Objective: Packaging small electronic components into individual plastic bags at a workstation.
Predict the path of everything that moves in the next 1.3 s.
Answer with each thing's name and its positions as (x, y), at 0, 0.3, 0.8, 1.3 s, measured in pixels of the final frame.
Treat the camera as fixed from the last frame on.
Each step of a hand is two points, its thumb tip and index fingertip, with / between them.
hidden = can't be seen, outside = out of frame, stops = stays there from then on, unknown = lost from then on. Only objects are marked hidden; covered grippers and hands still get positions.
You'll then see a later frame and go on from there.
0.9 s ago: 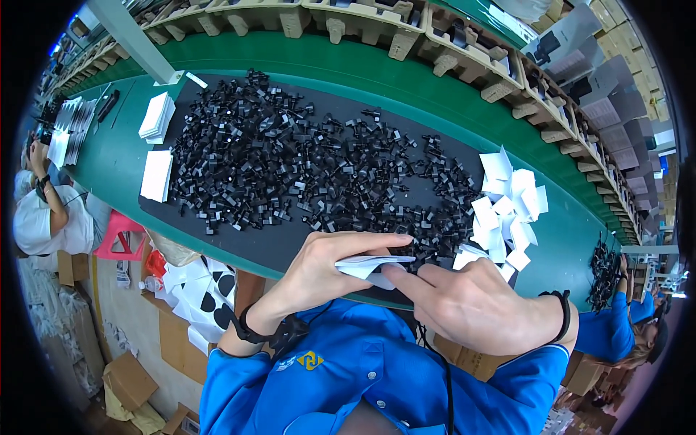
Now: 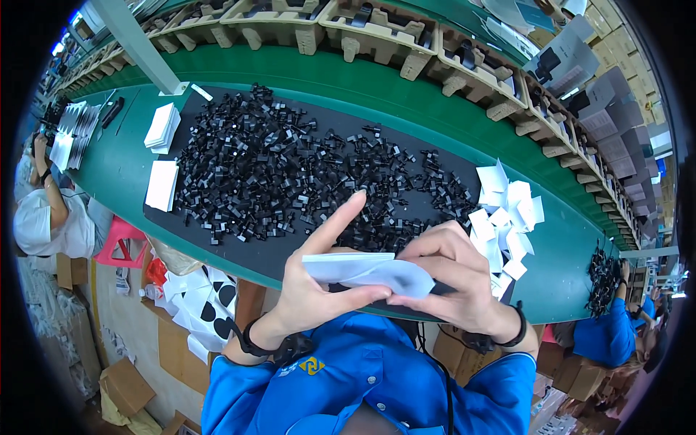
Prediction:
stack of flat white plastic bags: (344, 264) (351, 242) (352, 239) (370, 279)
single small white plastic bag: (400, 279) (402, 273) (397, 276) (396, 298)
left hand: (374, 284)/(346, 197) (379, 270)/(366, 206) (387, 272)/(374, 201) (387, 280)/(394, 240)
right hand: (403, 284)/(406, 257) (415, 275)/(407, 258) (434, 290)/(422, 269) (409, 292)/(415, 281)

